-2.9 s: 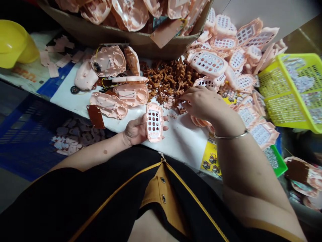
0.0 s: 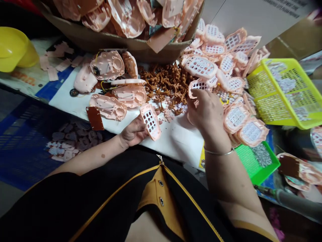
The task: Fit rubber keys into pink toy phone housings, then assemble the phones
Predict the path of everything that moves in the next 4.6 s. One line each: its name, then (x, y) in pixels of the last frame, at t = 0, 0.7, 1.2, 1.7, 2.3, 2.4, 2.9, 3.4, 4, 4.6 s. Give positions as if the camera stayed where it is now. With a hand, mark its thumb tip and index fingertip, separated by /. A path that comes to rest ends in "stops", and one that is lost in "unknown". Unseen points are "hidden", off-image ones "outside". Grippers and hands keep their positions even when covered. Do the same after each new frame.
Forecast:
pink toy phone housing: (200, 87) (207, 87) (212, 87) stops
white rubber keypad: hidden hidden hidden hidden (186, 86) (186, 88) (173, 112) (167, 122) (151, 126) (150, 125)
left hand: (147, 126)/(153, 106) (148, 128)/(155, 111) (147, 128)/(155, 112) (145, 129)/(154, 114) (145, 129)/(155, 114) (145, 128)/(155, 114) (145, 127)/(155, 113) (142, 122)/(158, 123) (143, 121)/(155, 122) (145, 125)/(158, 119)
right hand: (187, 101)/(186, 92) (198, 78)/(197, 75) (183, 104)/(181, 106) (185, 102)/(186, 103) (190, 83)/(190, 87) (188, 86)/(191, 91) (177, 118)/(179, 115) (164, 124)/(166, 124) (164, 134)/(151, 124) (160, 147)/(147, 127)

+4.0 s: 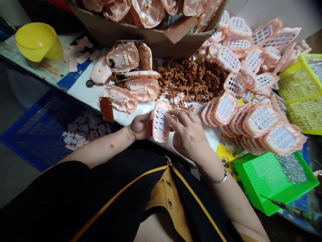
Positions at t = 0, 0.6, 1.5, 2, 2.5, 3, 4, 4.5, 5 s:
pink toy phone housing: (161, 121) (161, 119) (163, 121) (244, 99) (229, 106) stops
pink toy phone housing: (235, 83) (235, 83) (235, 83) (235, 83) (235, 83) (259, 72) (152, 112) (153, 112) (155, 116)
white rubber keypad: (161, 120) (161, 120) (163, 118) (245, 99) (229, 106) stops
left hand: (154, 112)/(166, 116) (156, 116)/(170, 113) (158, 120)/(172, 112) (163, 120)/(176, 112) (159, 122)/(174, 114) (159, 123)/(174, 115) (145, 102)/(164, 102) (147, 106)/(162, 107) (142, 109)/(164, 109)
right hand: (175, 129)/(162, 117) (169, 143)/(157, 120) (161, 137)/(158, 121) (233, 115)/(237, 102) (241, 79)/(244, 78) (270, 64)/(263, 70) (181, 119)/(179, 117) (186, 127)/(181, 125) (188, 130)/(186, 132)

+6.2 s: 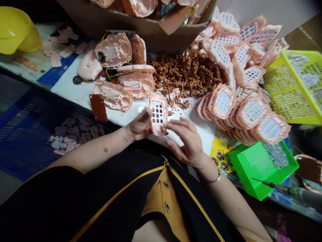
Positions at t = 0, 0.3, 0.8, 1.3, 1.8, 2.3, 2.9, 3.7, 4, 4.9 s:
white rubber keypad: (192, 101) (192, 101) (192, 101) (189, 101) (186, 101) (186, 99) (193, 95) (183, 113) (177, 114) (163, 115)
left hand: (148, 107)/(170, 109) (144, 108)/(168, 104) (144, 111)/(169, 113) (150, 112)/(168, 108) (143, 110)/(168, 106) (143, 110)/(167, 107) (145, 109)/(168, 108) (151, 119)/(171, 112) (153, 118)/(172, 114) (163, 128)/(171, 114)
right hand: (167, 140)/(165, 125) (200, 86)/(198, 85) (198, 77)/(196, 71) (189, 99)/(188, 103) (191, 94)/(194, 97) (187, 97)/(190, 100) (201, 96)/(199, 98) (190, 115)/(187, 114) (184, 113)/(183, 108) (169, 123)/(165, 114)

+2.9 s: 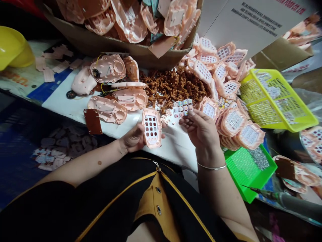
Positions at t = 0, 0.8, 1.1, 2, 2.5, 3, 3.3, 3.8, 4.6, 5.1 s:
pink toy phone housing: (152, 128) (154, 130) (155, 131) (156, 129) (154, 128) (211, 106) (213, 111) stops
white rubber keypad: (183, 109) (175, 125) (169, 126) (156, 128) (154, 128) (211, 107) (213, 111) (212, 113) stops
left hand: (140, 126)/(161, 121) (146, 135)/(164, 125) (147, 134)/(164, 127) (157, 143)/(163, 127) (148, 136)/(161, 130) (150, 122)/(166, 121) (154, 120)/(165, 121) (193, 106)/(197, 98) (190, 96)/(192, 90) (167, 139)/(168, 122)
right hand: (189, 112)/(187, 113) (181, 128)/(179, 126) (175, 127)/(174, 121) (162, 136)/(158, 128) (149, 152)/(149, 132) (207, 126)/(205, 116) (210, 124)/(209, 118) (175, 145)/(172, 144) (188, 141)/(182, 140) (186, 141)/(181, 141)

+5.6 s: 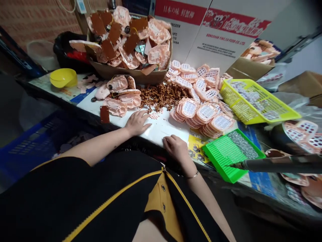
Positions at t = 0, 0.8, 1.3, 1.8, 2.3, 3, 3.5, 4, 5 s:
bunch of white rubber keypads: hidden hidden hidden hidden hidden (203, 109) hidden hidden (209, 88)
right hand: (165, 137)/(166, 142) (171, 138)/(169, 140) (218, 62)/(218, 75) (209, 111)/(211, 106) unknown

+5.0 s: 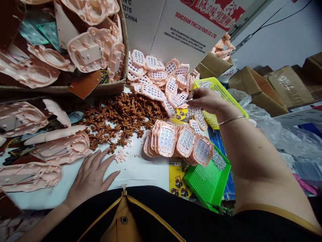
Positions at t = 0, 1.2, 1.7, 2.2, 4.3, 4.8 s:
bunch of white rubber keypads: (183, 103) (119, 165) stops
white rubber keypad: hidden hidden hidden hidden (124, 170) (131, 173)
right hand: (185, 104)/(185, 102) (194, 110)/(194, 109) (196, 116)/(196, 114) (188, 110)/(190, 108) (130, 177)/(130, 174) (134, 187)/(132, 177)

